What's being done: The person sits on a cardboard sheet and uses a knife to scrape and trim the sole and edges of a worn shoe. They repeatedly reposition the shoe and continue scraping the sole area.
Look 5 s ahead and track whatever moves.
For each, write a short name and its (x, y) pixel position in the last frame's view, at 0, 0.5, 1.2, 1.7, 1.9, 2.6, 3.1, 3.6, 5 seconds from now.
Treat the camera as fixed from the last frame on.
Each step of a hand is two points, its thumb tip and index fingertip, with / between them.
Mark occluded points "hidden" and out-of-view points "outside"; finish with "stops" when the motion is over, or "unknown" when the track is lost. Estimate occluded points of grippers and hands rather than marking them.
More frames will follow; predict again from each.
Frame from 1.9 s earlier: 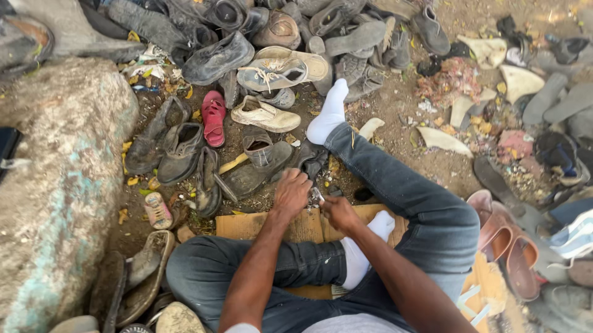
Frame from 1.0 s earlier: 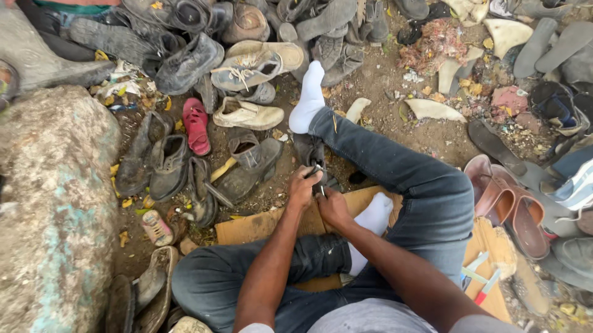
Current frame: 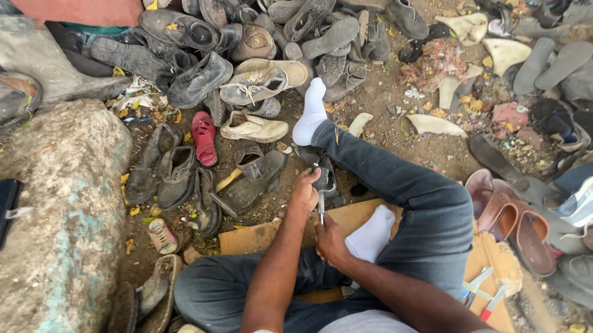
knife: (322, 207) (322, 205) (334, 196) (325, 182) (321, 181) (307, 200) (326, 195) (314, 188) (319, 229)
black shoe (sole part): (318, 168) (323, 172) (289, 193) (280, 185) (278, 187) (282, 183) (285, 191) (295, 169) (304, 176)
left hand: (317, 169)/(318, 167) (312, 185)/(327, 179) (321, 188)/(315, 187) (305, 173)/(298, 170) (307, 175)/(302, 171) (288, 170)/(288, 173) (303, 164)/(297, 169) (302, 182)/(296, 180) (309, 192)/(294, 180)
right hand: (316, 220)/(313, 218) (321, 217)/(316, 215) (338, 203)/(337, 198) (333, 194)/(332, 184) (326, 188)/(325, 183) (317, 217)/(319, 209) (328, 203)/(327, 192) (317, 200)/(319, 197) (325, 244)/(325, 238)

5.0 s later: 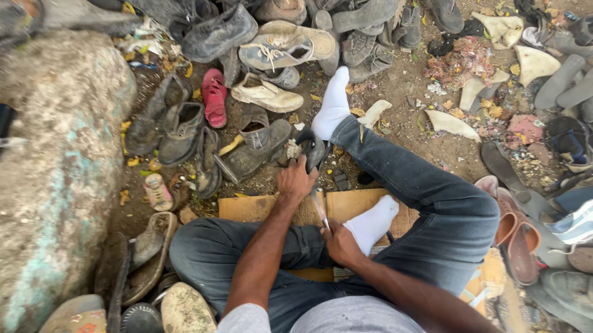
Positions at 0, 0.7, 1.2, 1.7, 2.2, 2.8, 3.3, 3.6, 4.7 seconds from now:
knife: (321, 209) (323, 194) (321, 193) (321, 219) (319, 215) (322, 157) (316, 144) (318, 157) (310, 158)
black shoe (sole part): (313, 154) (318, 158) (319, 161) (319, 169) (324, 167) (315, 169) (320, 171) (316, 169) (310, 166)
left hand: (316, 170)/(302, 155) (311, 168)/(302, 167) (309, 163)/(301, 163) (310, 160)/(305, 164) (306, 159)/(305, 162) (280, 160)/(271, 154) (312, 158)/(294, 149) (304, 154)/(298, 150) (293, 153)/(288, 156)
right hand: (324, 224)/(325, 218) (327, 203)/(327, 199) (324, 210)/(326, 206) (318, 234)/(324, 221) (313, 231)/(318, 224) (329, 169)/(332, 167) (317, 144)/(321, 148) (325, 169)/(328, 170) (309, 160)/(314, 160)

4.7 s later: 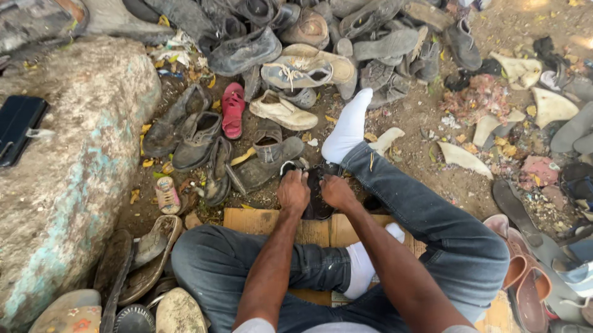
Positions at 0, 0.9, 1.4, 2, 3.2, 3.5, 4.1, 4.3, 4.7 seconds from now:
knife: (322, 181) (315, 209) (334, 203) (353, 226) (325, 201) (347, 178) (547, 203) (434, 184) (376, 171)
black shoe (sole part): (322, 190) (323, 187) (325, 188) (325, 188) (325, 188) (325, 188) (312, 185) (261, 161) hidden
black shoe upper: (300, 181) (296, 181) (296, 190) (263, 181) hidden hidden hidden hidden hidden
left hand: (306, 175)/(301, 178) (307, 178)/(299, 182) (288, 176)/(282, 178) (245, 170)/(245, 181) (528, 282)/(529, 232) (309, 191)/(292, 185) (296, 194)/(296, 195) (248, 203)/(248, 200) (279, 153)/(258, 142)
right hand: (321, 183)/(325, 183) (320, 213)/(324, 215) (345, 223)/(344, 215) (365, 248)/(365, 235) (336, 221)/(337, 213) (343, 200)/(354, 189) (462, 180)/(462, 184) (411, 187)/(415, 189) (364, 189)/(366, 185)

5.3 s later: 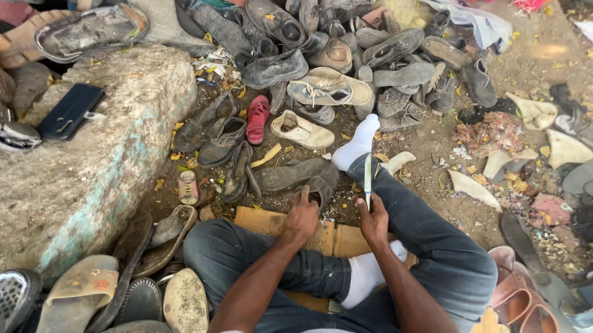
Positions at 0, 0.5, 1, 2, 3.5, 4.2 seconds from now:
knife: (368, 179) (356, 177) (335, 199) (332, 193) (334, 211) (337, 228)
dusty gray-brown shoe with brown sole: (322, 183) (331, 178) (332, 178) (330, 179) (335, 182) (340, 189)
left hand: (313, 211)/(310, 205) (319, 201)/(317, 196) (317, 203)/(316, 199) (324, 196)/(320, 195) (329, 197)/(325, 196) (341, 200)/(342, 199)
right hand: (360, 198)/(365, 190) (355, 203)/(357, 194) (347, 219)/(348, 213) (340, 210)/(341, 204) (335, 221)/(331, 222) (336, 233)/(338, 231)

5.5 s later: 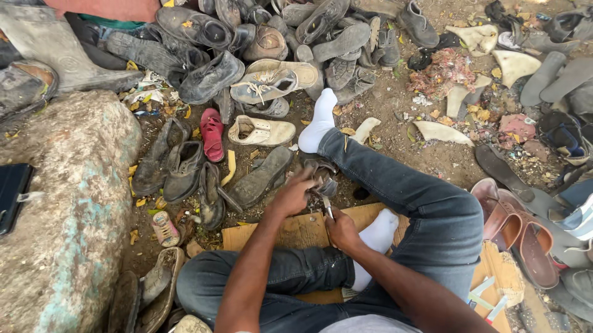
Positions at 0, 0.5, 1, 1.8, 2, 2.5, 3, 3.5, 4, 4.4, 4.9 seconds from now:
knife: (328, 207) (343, 207) (320, 182) (313, 192) (308, 190) (313, 208) (323, 198) (321, 207) (319, 219) (315, 229) (307, 228)
dusty gray-brown shoe with brown sole: (320, 178) (312, 200) (293, 189) (291, 184) (290, 183) (293, 183) (293, 176) (294, 191) (294, 190) stops
left hand: (310, 196)/(320, 185) (329, 199)/(330, 202) (310, 177)/(306, 176) (298, 173)/(295, 173) (297, 174)/(294, 177) (296, 171)/(294, 176) (315, 187)/(301, 177) (298, 182)/(297, 185) (293, 182)/(292, 185) (291, 181)/(291, 184) (283, 180)/(284, 181)
right hand: (327, 218)/(327, 214) (348, 221)/(346, 211) (319, 185)/(319, 182) (316, 205)/(319, 198) (314, 205)/(314, 201) (316, 218)/(318, 213) (322, 205)/(321, 198) (330, 219)/(328, 212) (324, 229)/(322, 221) (320, 243)/(320, 238) (308, 242)/(308, 237)

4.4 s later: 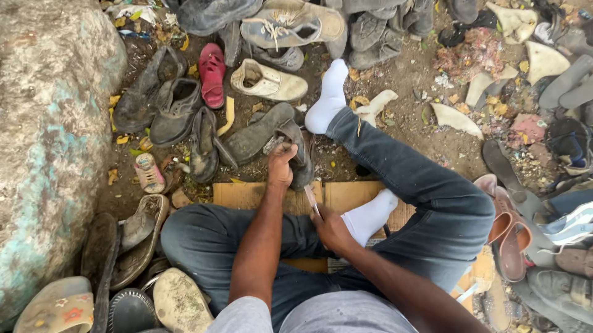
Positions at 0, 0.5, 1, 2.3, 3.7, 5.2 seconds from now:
knife: (312, 201) (306, 199) (331, 162) (294, 144) (298, 164) (335, 212)
dusty gray-brown shoe with brown sole: (297, 154) (301, 154) (298, 164) (292, 170) (293, 167) (325, 176)
left hand: (295, 148)/(294, 150) (287, 145)/(288, 146) (286, 147)/(275, 146) (288, 157)/(275, 152) (282, 161)/(272, 161) (314, 189)/(305, 182)
right hand: (316, 215)/(315, 210) (306, 212)/(305, 207) (328, 187)/(336, 177) (301, 154)/(300, 146) (300, 175)/(305, 173) (337, 220)/(336, 201)

